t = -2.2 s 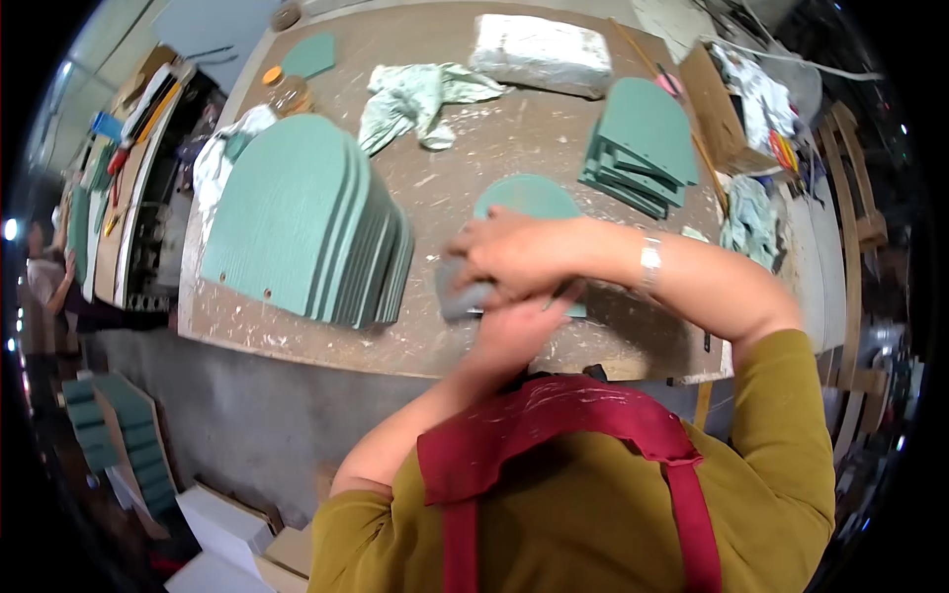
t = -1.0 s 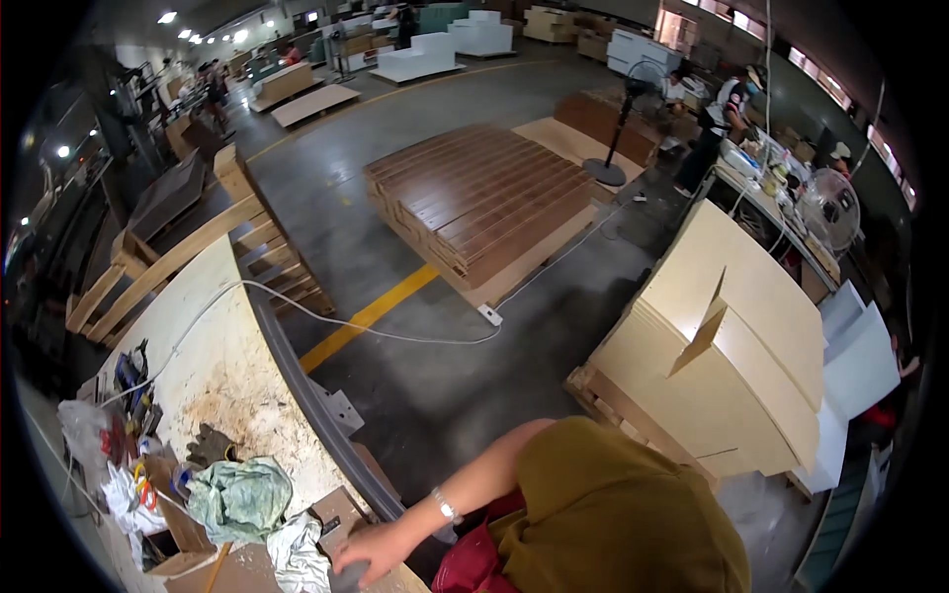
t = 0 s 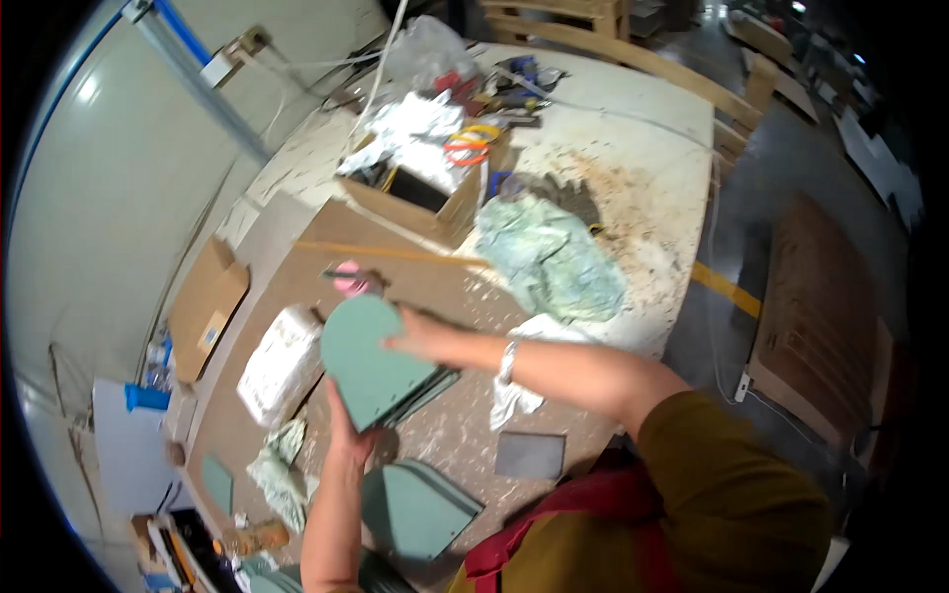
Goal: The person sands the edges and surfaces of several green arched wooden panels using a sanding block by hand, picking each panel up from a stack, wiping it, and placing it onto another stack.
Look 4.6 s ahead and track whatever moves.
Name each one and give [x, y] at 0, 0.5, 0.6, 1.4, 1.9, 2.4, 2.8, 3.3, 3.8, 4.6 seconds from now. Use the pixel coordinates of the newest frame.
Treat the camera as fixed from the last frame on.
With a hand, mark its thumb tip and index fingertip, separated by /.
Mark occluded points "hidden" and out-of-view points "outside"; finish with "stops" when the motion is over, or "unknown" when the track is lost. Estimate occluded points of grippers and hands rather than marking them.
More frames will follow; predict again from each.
gray sanding block: [529, 455] [529, 455] [529, 455] [517, 455] [493, 491] [507, 514] [470, 518] [385, 453] [379, 483] [370, 522]
green arched wooden panel: [415, 508] [415, 508] [415, 508] [413, 497] [417, 504] [437, 513] [432, 519] [440, 513] [425, 534] [431, 529]
left hand: [327, 378]/[363, 373] [333, 379]/[370, 367] [341, 380]/[374, 365] [368, 479]/[344, 468] [367, 459]/[367, 457] [409, 478]/[377, 464] [398, 483]/[372, 470] [398, 481]/[372, 468] [489, 517]/[454, 490] [496, 515]/[467, 489]
right hand: [376, 346]/[385, 315] [379, 326]/[386, 327] [379, 319]/[377, 327] [525, 477]/[491, 450] [490, 491]/[478, 464] [529, 521]/[497, 489] [491, 516]/[454, 500] [401, 468]/[379, 438] [373, 480]/[369, 460] [388, 520]/[377, 508]

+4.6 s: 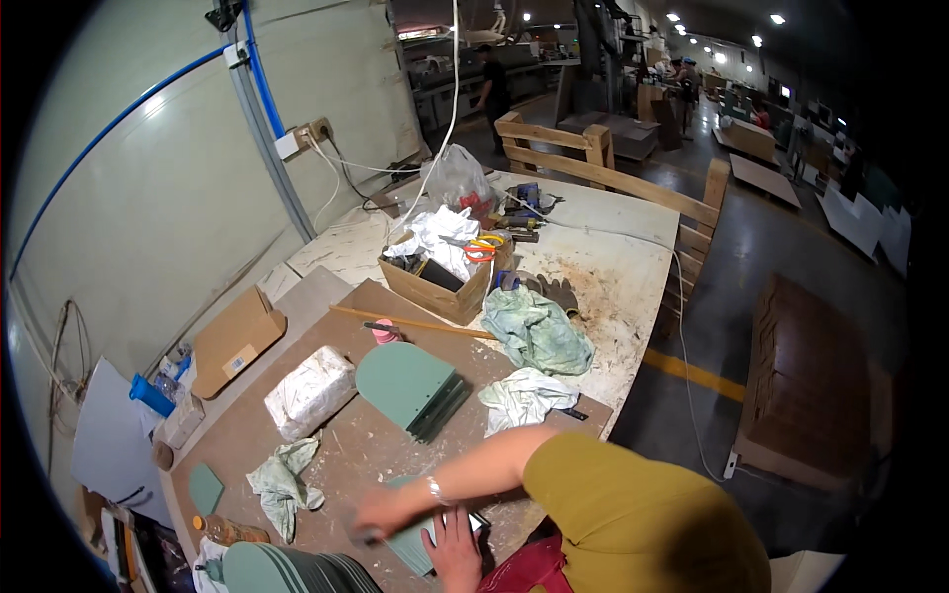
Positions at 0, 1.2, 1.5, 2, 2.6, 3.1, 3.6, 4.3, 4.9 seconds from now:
gray sanding block: [363, 531] [389, 468] [436, 479] [431, 462] [473, 462] [471, 495] [409, 499] [444, 488] [366, 469]
green arched wooden panel: [423, 531] [427, 514] [423, 509] [410, 523] [431, 520] [425, 522] [414, 531] [428, 521] [425, 515]
left hand: [482, 534]/[457, 507] [464, 524]/[428, 511] [412, 536]/[407, 544] [384, 532]/[376, 540] [449, 509]/[420, 492] [400, 509]/[366, 496] [379, 511]/[357, 495] [391, 507]/[364, 495] [417, 511]/[382, 492]
right hand: [378, 539]/[369, 528] [403, 473]/[377, 461] [440, 474]/[420, 461] [434, 448]/[424, 448] [477, 470]/[461, 446] [485, 506]/[459, 483] [423, 520]/[398, 495] [454, 500]/[437, 477] [377, 482]/[367, 461]

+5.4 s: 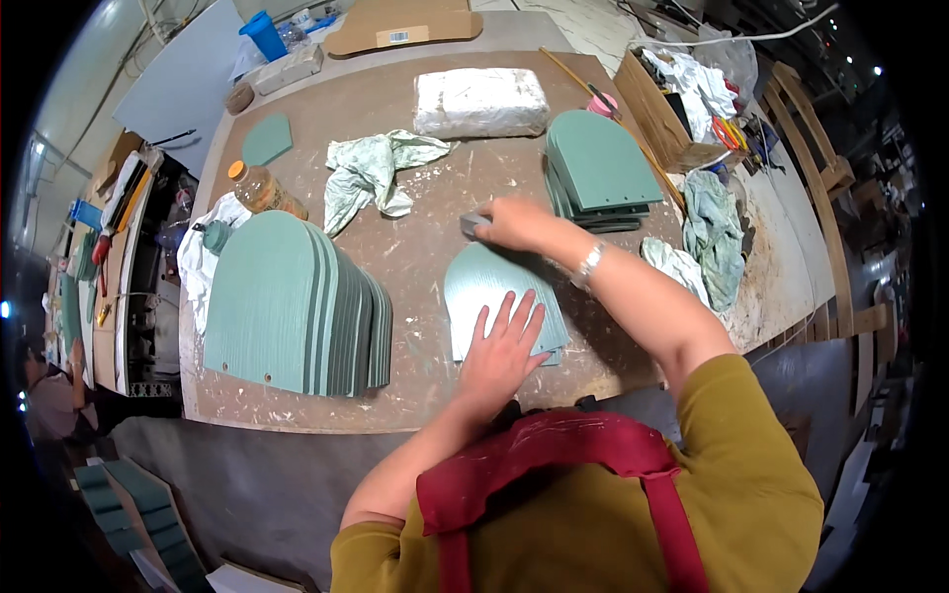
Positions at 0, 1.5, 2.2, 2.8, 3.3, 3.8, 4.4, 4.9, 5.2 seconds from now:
gray sanding block: [474, 225] [455, 355] [581, 234] [600, 323] [550, 328] [613, 294] [604, 320] [534, 254] [541, 274]
green arched wooden panel: [501, 301] [497, 306] [505, 304] [494, 304] [492, 299] [508, 224] [557, 155] [581, 151] [581, 151]
green arched wooden panel: hidden hidden hidden hidden hidden [494, 312] [494, 312] [509, 303] [511, 303]
left hand: [544, 356]/[539, 307] [538, 364]/[553, 327] [462, 300]/[421, 278] [425, 277]/[414, 278] [431, 263]/[413, 267] [406, 183]/[407, 195] [453, 171]/[446, 158] [490, 257]/[485, 235] [494, 255]/[486, 234]
right hand: [474, 232]/[483, 225] [484, 360]/[454, 355] [587, 254]/[581, 211] [604, 334]/[598, 302] [555, 353]/[546, 314] [611, 316]/[614, 278] [599, 342]/[607, 304] [533, 300]/[536, 254] [531, 302]/[534, 256]

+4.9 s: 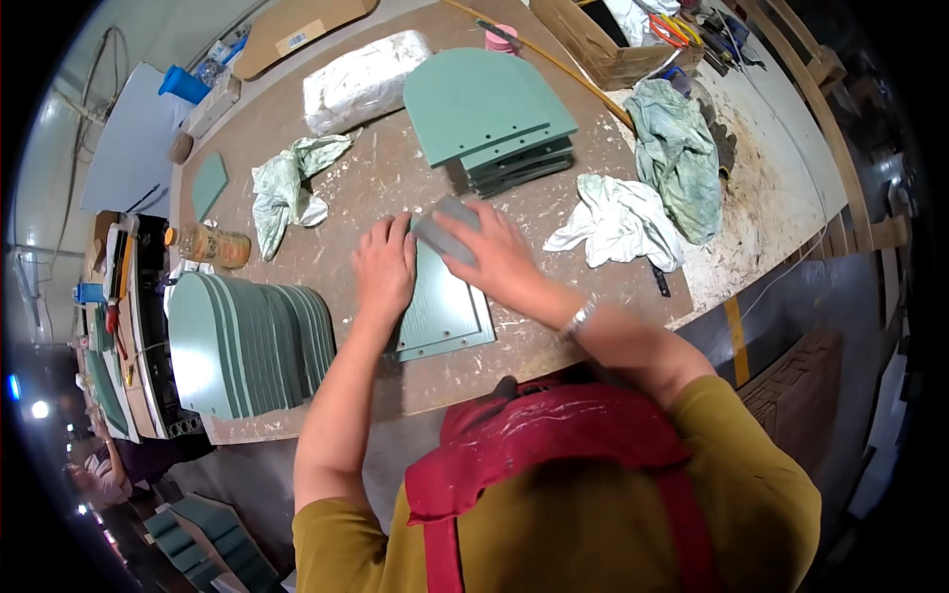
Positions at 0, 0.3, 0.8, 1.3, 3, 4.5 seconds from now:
gray sanding block: [448, 230] [460, 249] [463, 258] [481, 233] [468, 252] [459, 277]
green arched wooden panel: [434, 286] [435, 286] [434, 287] [419, 293] [416, 288] [408, 309]
left hand: [411, 240]/[403, 218] [414, 237]/[404, 217] [410, 232]/[401, 215] [441, 287]/[425, 249] [409, 330]/[382, 314] [445, 352]/[433, 331]
right hand: [459, 278]/[447, 230] [459, 280]/[446, 233] [470, 297]/[459, 249] [480, 254]/[485, 212] [465, 261]/[463, 218] [480, 258]/[451, 257]

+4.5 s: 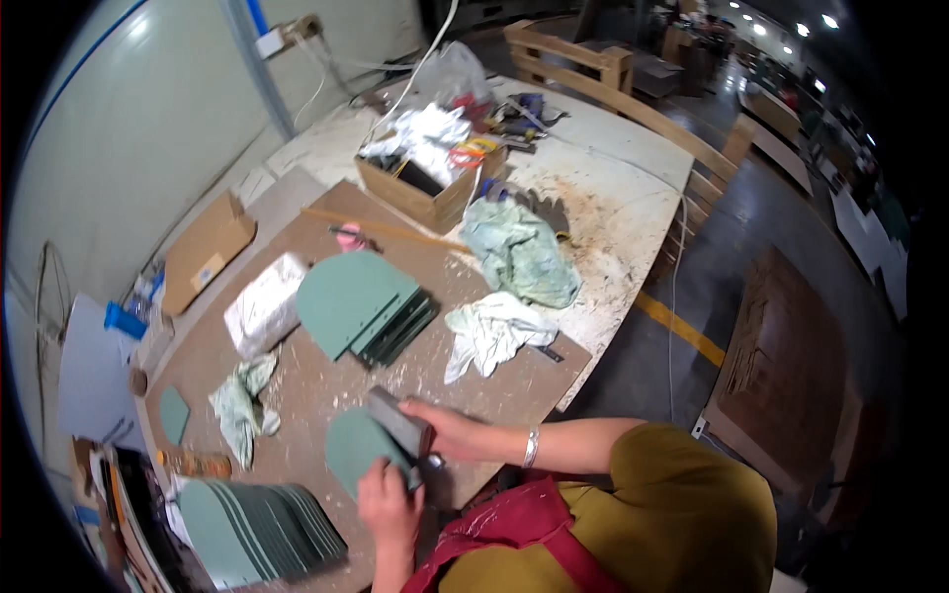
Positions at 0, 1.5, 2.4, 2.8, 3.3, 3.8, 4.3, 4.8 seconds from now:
gray sanding block: [397, 421] [443, 406] [331, 399] [335, 431] [352, 471] [330, 423] [365, 450] [380, 397]
green arched wooden panel: [366, 454] [396, 445] [406, 432] [404, 442] [408, 430] [401, 448] [399, 433] [396, 448]
left hand: [410, 478]/[392, 465] [399, 437]/[370, 412] [449, 479]/[450, 450] [444, 472]/[433, 444] [455, 469]/[449, 436] [434, 480]/[427, 459] [398, 491]/[402, 493] [379, 508]/[386, 508]
right hand: [404, 401]/[387, 409] [451, 420]/[436, 388] [338, 406]/[327, 389] [355, 444]/[332, 427] [378, 473]/[353, 476] [351, 444]/[323, 421] [384, 467]/[359, 438] [392, 412]/[378, 383]

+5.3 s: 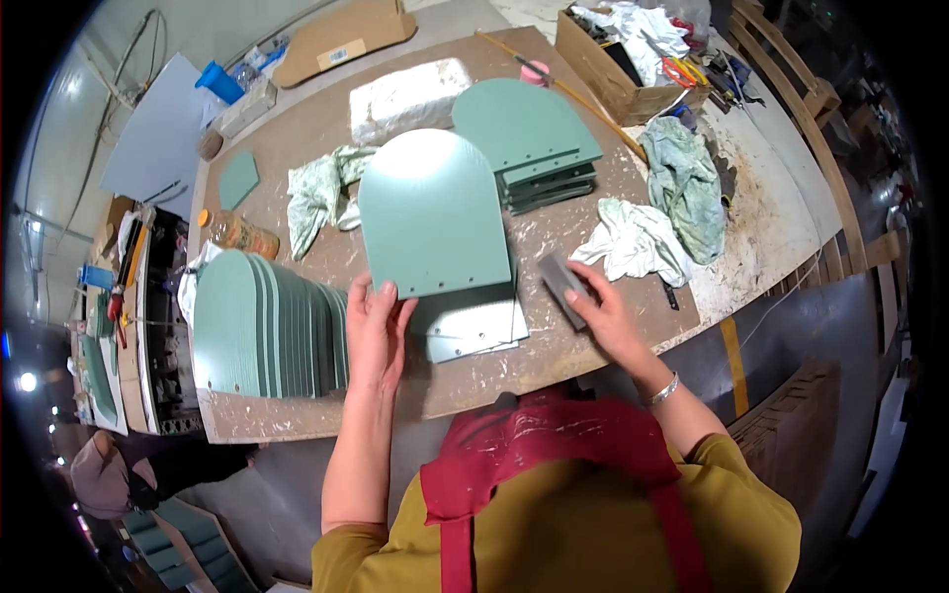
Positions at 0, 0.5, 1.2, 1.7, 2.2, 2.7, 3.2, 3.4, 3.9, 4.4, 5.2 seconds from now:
gray sanding block: [565, 288] [579, 304] [629, 241] [543, 223] [535, 207] [534, 206] [534, 207] [535, 209] [552, 214] [509, 190] [624, 201]
green arched wooden panel: [433, 216] [487, 134] [495, 135] [495, 134] [496, 139] [496, 139] [497, 138] [496, 138] [496, 136] [499, 152] [507, 147]
left hand: [387, 284]/[380, 271] [428, 171]/[425, 179] [426, 182]/[421, 177] [480, 191]/[483, 164] [483, 194]/[483, 168] [483, 194]/[481, 172] [482, 188]/[481, 176] [471, 187]/[469, 172] [509, 189]/[516, 172] [517, 119]/[504, 86] [498, 102]/[482, 69]
right hand: [566, 297]/[566, 269] [579, 317]/[578, 286] [628, 254]/[634, 224] [549, 249]/[552, 174] [540, 237]/[544, 159] [538, 236]/[543, 160] [536, 236]/[543, 161] [539, 239]/[545, 165] [555, 244]/[558, 176] [512, 237]/[494, 174] [619, 222]/[633, 178]

